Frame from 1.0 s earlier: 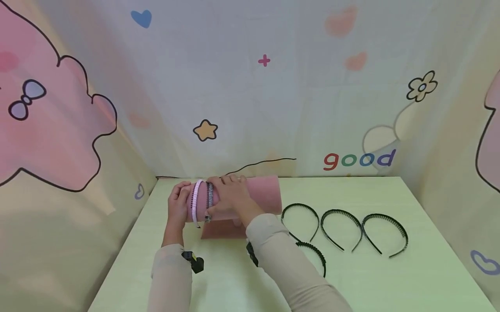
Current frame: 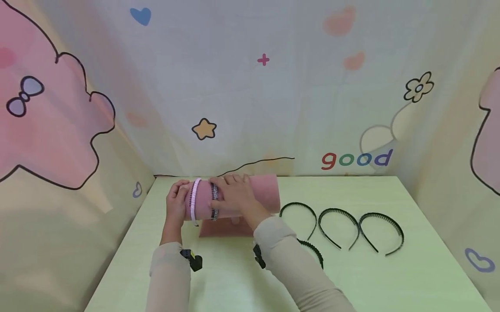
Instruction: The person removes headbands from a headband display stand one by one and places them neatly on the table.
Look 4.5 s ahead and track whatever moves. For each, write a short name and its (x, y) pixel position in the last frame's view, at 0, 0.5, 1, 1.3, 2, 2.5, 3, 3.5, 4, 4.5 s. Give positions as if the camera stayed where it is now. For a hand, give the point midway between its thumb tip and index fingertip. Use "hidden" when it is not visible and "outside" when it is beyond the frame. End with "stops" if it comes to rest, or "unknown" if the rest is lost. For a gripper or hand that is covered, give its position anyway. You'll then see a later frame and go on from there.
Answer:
black toothed headband with silver trim: (215, 198) (221, 198) (232, 196) (236, 196) (242, 196) (249, 195) (251, 196) (260, 195) (264, 194) (266, 194)
right hand: (216, 188) (221, 188) (231, 187) (236, 186) (242, 186) (249, 185) (251, 185) (259, 184) (263, 186) (266, 188)

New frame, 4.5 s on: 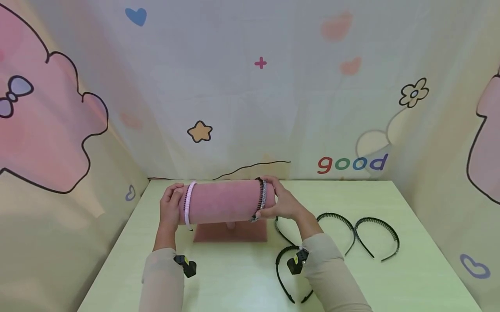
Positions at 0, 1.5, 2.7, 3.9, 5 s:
black toothed headband with silver trim: (263, 198) (277, 198) (288, 216) (326, 250) (347, 256)
right hand: (262, 192) (275, 192) (290, 208) (330, 237) (343, 246)

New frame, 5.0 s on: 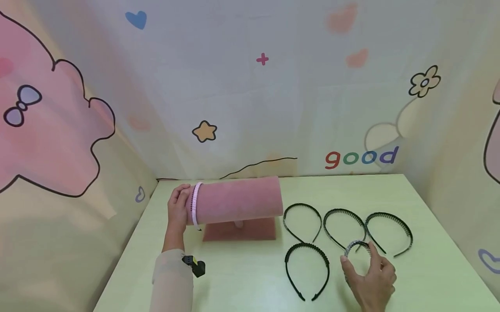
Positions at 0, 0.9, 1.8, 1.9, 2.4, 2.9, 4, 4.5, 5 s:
black toothed headband with silver trim: (358, 253) (354, 259) (352, 258) (352, 258) (350, 259) (349, 259) (353, 266) stops
right hand: (353, 243) (349, 249) (345, 242) (345, 243) (343, 240) (345, 241) (320, 230) (309, 226) (297, 224)

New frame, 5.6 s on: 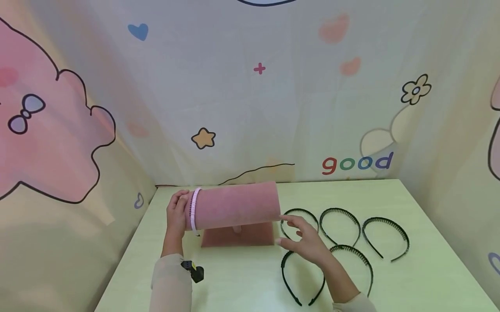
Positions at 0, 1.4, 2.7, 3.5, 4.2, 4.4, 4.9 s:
right hand: (279, 223) (256, 206) (237, 189) (211, 184) (203, 183) (201, 188) (199, 195)

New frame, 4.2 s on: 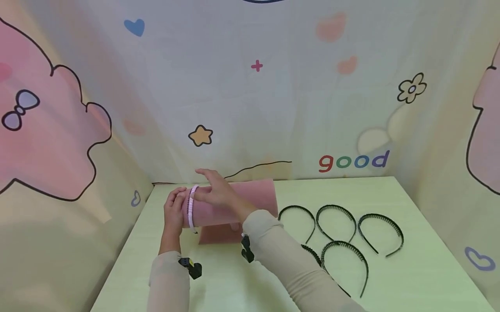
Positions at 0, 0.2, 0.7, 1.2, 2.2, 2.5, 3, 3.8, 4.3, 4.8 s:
light pink headband: (191, 205) (191, 205) (190, 207) (191, 206) (200, 205) (202, 205) (207, 205) (210, 204) (213, 203) (221, 203)
right hand: (201, 180) (198, 185) (196, 193) (196, 196) (204, 198) (206, 199) (210, 197) (213, 200) (214, 198) (222, 196)

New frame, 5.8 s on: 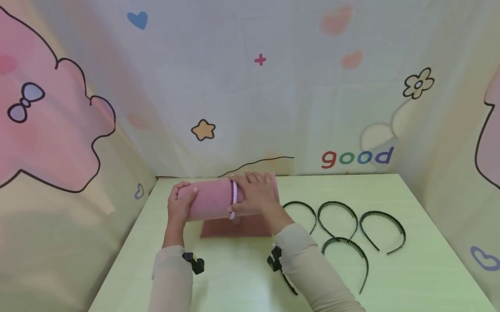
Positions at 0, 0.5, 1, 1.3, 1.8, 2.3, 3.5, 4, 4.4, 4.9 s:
light pink headband: (234, 197) (240, 196) (248, 195) (251, 194) (256, 195) (259, 194) (267, 194) (269, 195) (274, 194) (278, 193)
right hand: (234, 190) (239, 188) (247, 188) (249, 188) (254, 189) (257, 189) (264, 193) (267, 193) (271, 193) (276, 192)

